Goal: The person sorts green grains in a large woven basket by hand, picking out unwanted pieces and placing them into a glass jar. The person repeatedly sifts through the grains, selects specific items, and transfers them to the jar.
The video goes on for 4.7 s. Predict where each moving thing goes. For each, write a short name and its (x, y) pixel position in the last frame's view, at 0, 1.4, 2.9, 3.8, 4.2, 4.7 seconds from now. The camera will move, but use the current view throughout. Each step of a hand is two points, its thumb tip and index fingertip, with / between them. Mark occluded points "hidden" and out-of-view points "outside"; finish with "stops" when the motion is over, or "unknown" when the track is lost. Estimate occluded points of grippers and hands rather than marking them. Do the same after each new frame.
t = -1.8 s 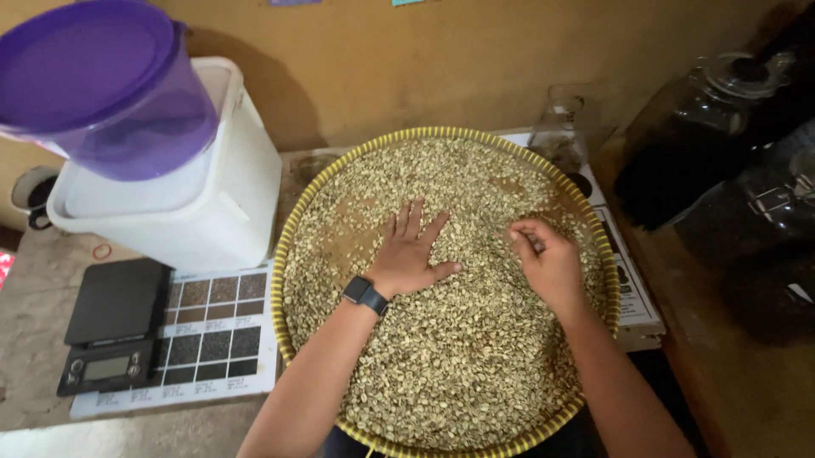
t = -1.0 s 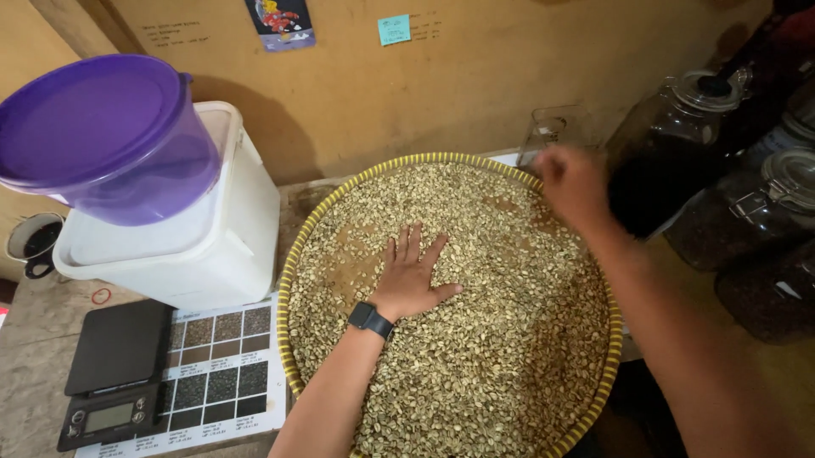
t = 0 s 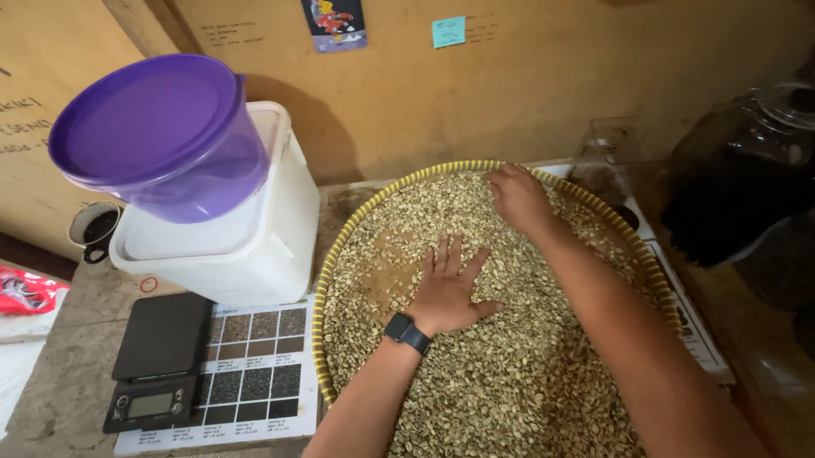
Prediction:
right hand: (491, 187)/(485, 179) (583, 197)/(589, 183) (565, 254)/(566, 245) (576, 214)/(563, 208) (541, 256)/(540, 245) (537, 254)/(536, 246)

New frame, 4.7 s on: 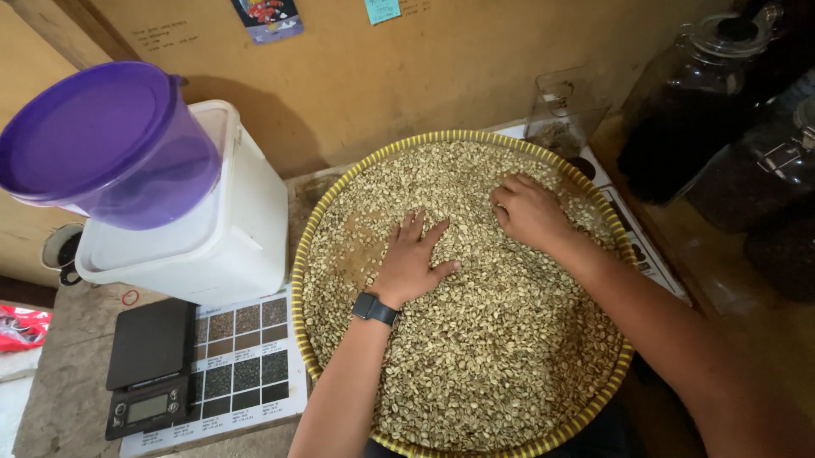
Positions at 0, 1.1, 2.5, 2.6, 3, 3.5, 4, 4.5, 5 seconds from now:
green coffee bean: (497, 204) (504, 202) (563, 95) hidden hidden hidden hidden hidden hidden
left hand: (460, 260)/(448, 221) (462, 264)/(447, 223) (459, 266)/(448, 222) (459, 266)/(448, 222) (455, 269)/(448, 230) (433, 245)/(434, 225) (427, 244)/(428, 228) (424, 241)/(421, 224) (414, 242)/(410, 242)
right hand: (496, 209)/(496, 202) (506, 209)/(503, 201) (564, 92)/(565, 91) (555, 105)/(549, 95) (456, 221)/(452, 195) (460, 351)/(450, 292) (468, 343)/(431, 303) (466, 251)/(449, 224) (473, 243)/(454, 226)

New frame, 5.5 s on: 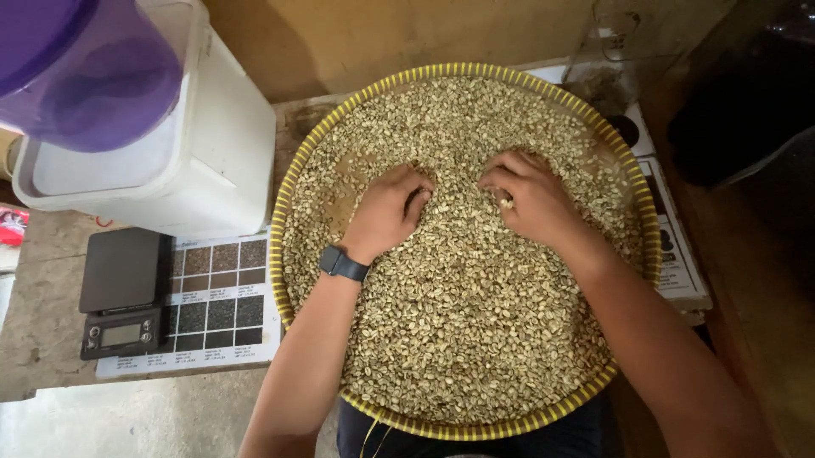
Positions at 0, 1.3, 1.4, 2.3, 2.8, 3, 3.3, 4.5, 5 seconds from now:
green coffee bean: hidden (453, 220) (471, 199) hidden hidden hidden hidden hidden hidden
green coffee bean: hidden hidden hidden hidden hidden (475, 157) (477, 156) (647, 38) hidden
left hand: (429, 196)/(432, 189) (431, 198)/(438, 192) (432, 196)/(438, 189) (444, 195)/(448, 187) (442, 197)/(449, 188) (443, 198)/(449, 190) stops
right hand: (496, 186)/(484, 187) (460, 224)/(458, 220) (472, 206)/(470, 197) (554, 104)/(559, 110) (476, 166)/(476, 160) (475, 163)/(475, 154) (477, 163)/(476, 156) (657, 35)/(653, 35) (496, 193)/(492, 154)

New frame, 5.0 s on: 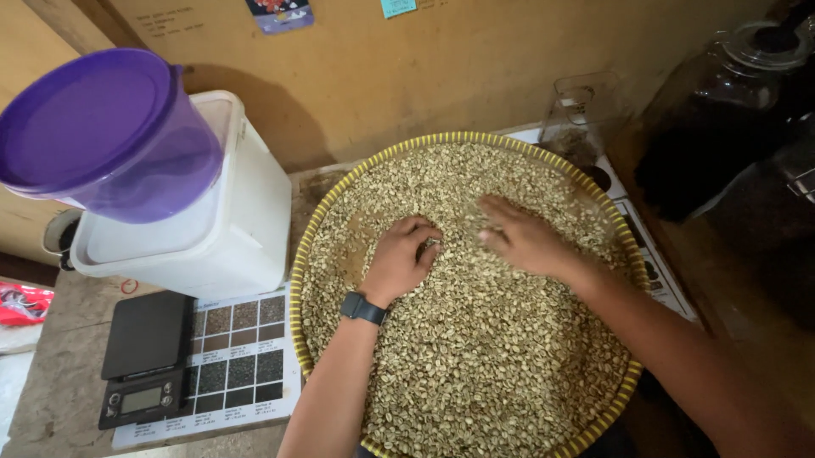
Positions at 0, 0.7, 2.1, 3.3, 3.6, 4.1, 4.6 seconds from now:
left hand: (438, 245)/(443, 237) (420, 237)/(426, 229) (419, 241)/(420, 230) stops
right hand: (480, 233)/(473, 201) (431, 321)/(407, 300) (453, 229)/(452, 224) (557, 106)/(555, 125) (461, 220)/(437, 194) (435, 234)/(435, 224) (437, 237)/(434, 229)

